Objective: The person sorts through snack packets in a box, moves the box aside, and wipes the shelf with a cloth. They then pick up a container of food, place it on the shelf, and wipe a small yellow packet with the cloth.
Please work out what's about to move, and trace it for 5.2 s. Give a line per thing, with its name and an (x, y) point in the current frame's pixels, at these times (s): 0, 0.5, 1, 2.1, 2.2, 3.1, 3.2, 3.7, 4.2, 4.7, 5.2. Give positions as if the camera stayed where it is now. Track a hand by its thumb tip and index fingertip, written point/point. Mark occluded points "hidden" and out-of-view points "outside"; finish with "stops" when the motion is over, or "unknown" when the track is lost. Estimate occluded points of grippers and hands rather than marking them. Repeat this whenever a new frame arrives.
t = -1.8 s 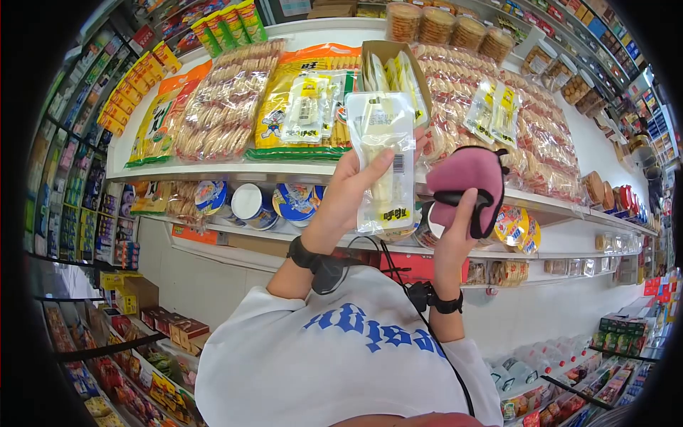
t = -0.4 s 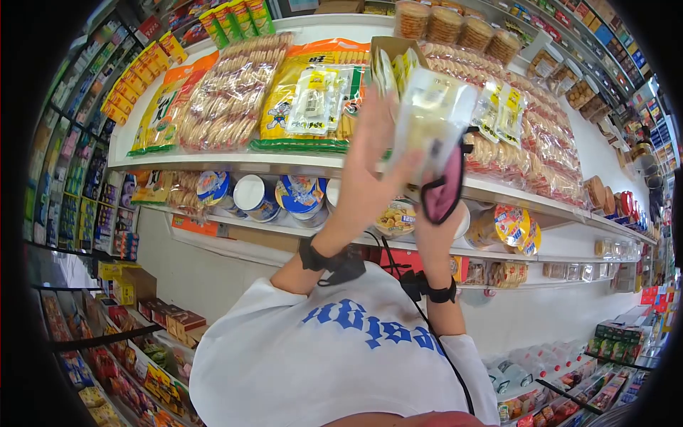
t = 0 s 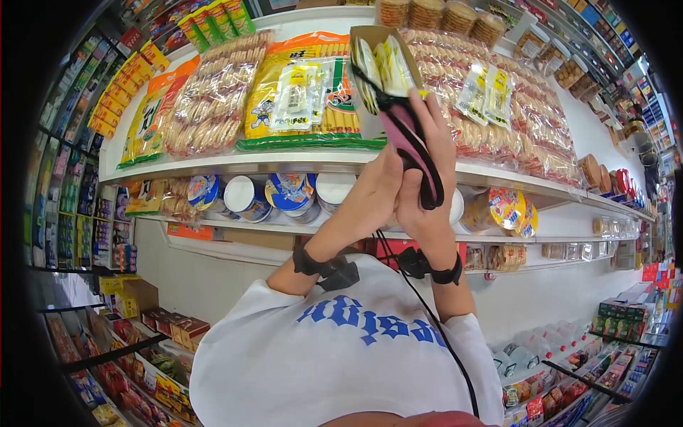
pink cloth with black trim: (411, 144) (377, 170) (408, 182) (477, 180) (476, 181) (448, 179) (441, 177) (403, 178) (347, 200) (331, 124) (393, 152)
white and yellow snack packet: (392, 112) (359, 112) (370, 123) (484, 92) stops
white and yellow snack packet: hidden hidden hidden hidden hidden (390, 71) (393, 84) (366, 129) (255, 133) (282, 138) (319, 146)
left hand: (395, 152)/(419, 143) (326, 102)/(372, 99) (364, 111)/(368, 96) (418, 113)/(401, 101) (413, 106)/(394, 100) (372, 69)/(382, 57) (380, 85)/(393, 71) (349, 161)/(341, 124) (267, 136)/(284, 121) (299, 126)/(318, 90) (330, 146)/(346, 135)
right hand: (401, 161)/(398, 110) (360, 182)/(374, 126) (394, 181)/(397, 164) (485, 176)/(488, 173) (484, 177)/(486, 173) (459, 172)/(454, 166) (454, 171)/(447, 164) (384, 175)/(385, 158) (328, 182)/(337, 172) (304, 161)/(323, 111) (393, 120)/(374, 121)

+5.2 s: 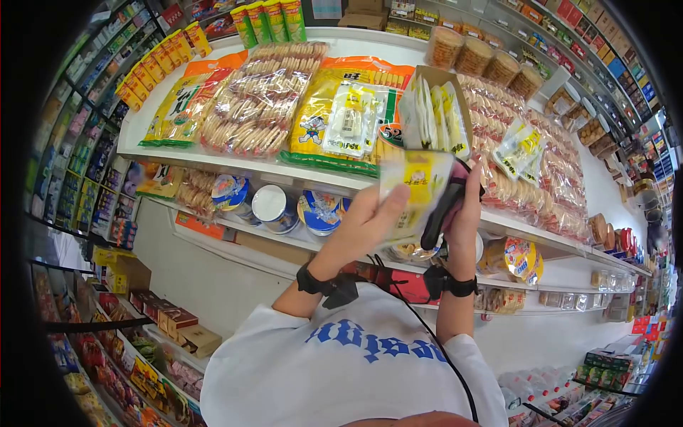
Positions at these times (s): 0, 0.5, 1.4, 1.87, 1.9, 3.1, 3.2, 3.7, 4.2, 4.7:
pink cloth with black trim: (448, 201) (444, 207) (434, 203) (447, 197) (448, 197) (485, 201) (499, 181) (496, 222) (484, 217) (458, 230)
white and yellow snack packet: (412, 194) (432, 152) (395, 158) (409, 149) (412, 147) (468, 138) (502, 135) stops
left hand: (406, 189)/(415, 179) (437, 178)/(404, 120) (403, 161)/(403, 138) (409, 159)/(379, 119) (407, 159)/(378, 120) (406, 165)/(420, 157) (418, 174)/(429, 171) (472, 163)/(473, 153) (479, 221)/(483, 194) (452, 215)/(479, 192)
right hand: (456, 173)/(435, 168) (430, 198)/(442, 177) (426, 189)/(421, 166) (428, 201)/(434, 187) (429, 202)/(435, 188) (492, 182)/(495, 177) (516, 172)/(513, 168) (498, 211)/(512, 195) (495, 218)/(493, 209) (467, 230)/(479, 208)

